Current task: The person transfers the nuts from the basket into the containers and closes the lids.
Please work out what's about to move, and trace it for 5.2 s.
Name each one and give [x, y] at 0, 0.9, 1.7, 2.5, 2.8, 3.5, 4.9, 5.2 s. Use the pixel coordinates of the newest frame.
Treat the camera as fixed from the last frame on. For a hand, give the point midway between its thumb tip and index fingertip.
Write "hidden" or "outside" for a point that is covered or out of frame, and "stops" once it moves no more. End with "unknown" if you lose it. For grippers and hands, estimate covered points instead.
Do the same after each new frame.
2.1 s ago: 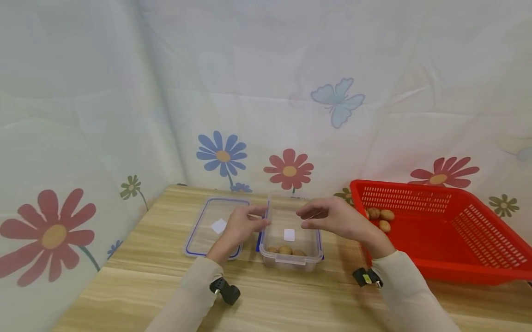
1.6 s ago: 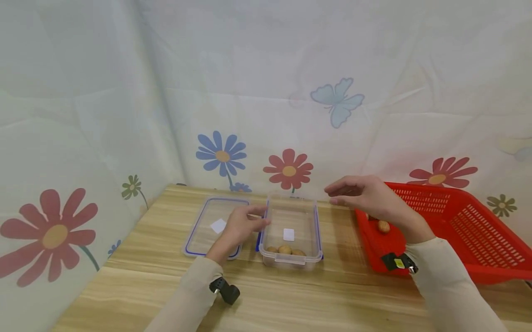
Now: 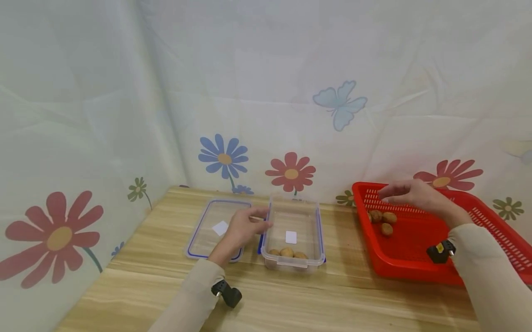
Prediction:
brown walnut: [387, 230] [387, 230] [385, 231] [382, 222] [379, 213] [377, 196] [315, 208] [304, 215]
right hand: [372, 199] [374, 219] [372, 227] [370, 219] [368, 210] [366, 194] [309, 207] [298, 213]

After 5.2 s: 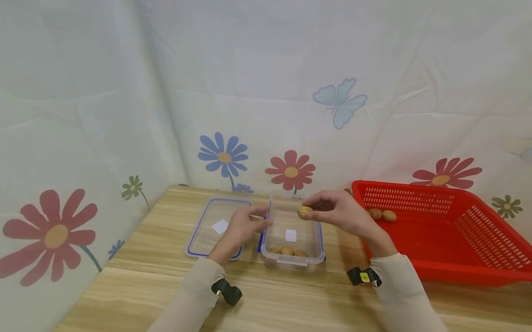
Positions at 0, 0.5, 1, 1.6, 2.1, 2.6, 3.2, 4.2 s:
brown walnut: [304, 212] [292, 224] [284, 233] [278, 239] [276, 241] stops
right hand: [298, 210] [286, 222] [277, 232] [270, 237] [269, 238] [269, 239] [271, 237] [294, 202]

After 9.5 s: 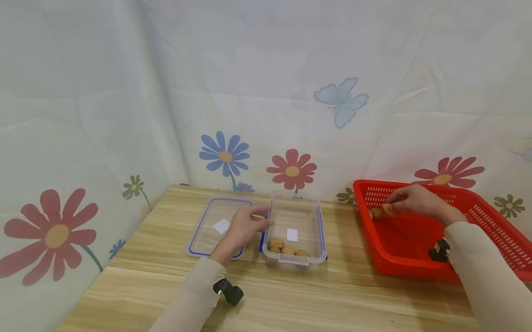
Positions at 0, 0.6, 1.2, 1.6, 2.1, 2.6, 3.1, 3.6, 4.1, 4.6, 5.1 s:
brown walnut: [388, 209] [380, 192] [360, 186] [340, 194] [317, 206] [304, 218] [297, 230] [292, 237] [292, 241] stops
right hand: [376, 205] [369, 190] [353, 185] [333, 193] [312, 204] [298, 215] [290, 227] [284, 234] [285, 237] stops

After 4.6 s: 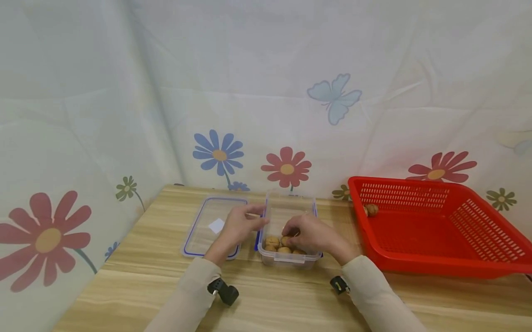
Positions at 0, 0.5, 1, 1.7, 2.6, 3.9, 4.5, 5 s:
right hand: [279, 238] [278, 238] [283, 226] [305, 202] [345, 178] [363, 196] [361, 205] [363, 210]

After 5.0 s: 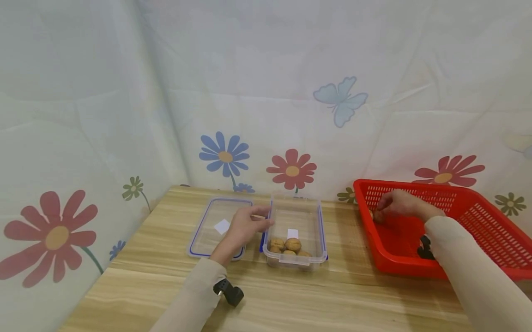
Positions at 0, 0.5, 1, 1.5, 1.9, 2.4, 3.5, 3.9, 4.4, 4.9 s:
darker brown walnut: [378, 217] [378, 217] [380, 208] [378, 195] [374, 188] [365, 185] [329, 202] [319, 213] [314, 227] [309, 234]
right hand: [368, 212] [368, 214] [369, 205] [368, 194] [366, 188] [359, 183] [324, 201] [314, 213] [308, 225] [302, 231]

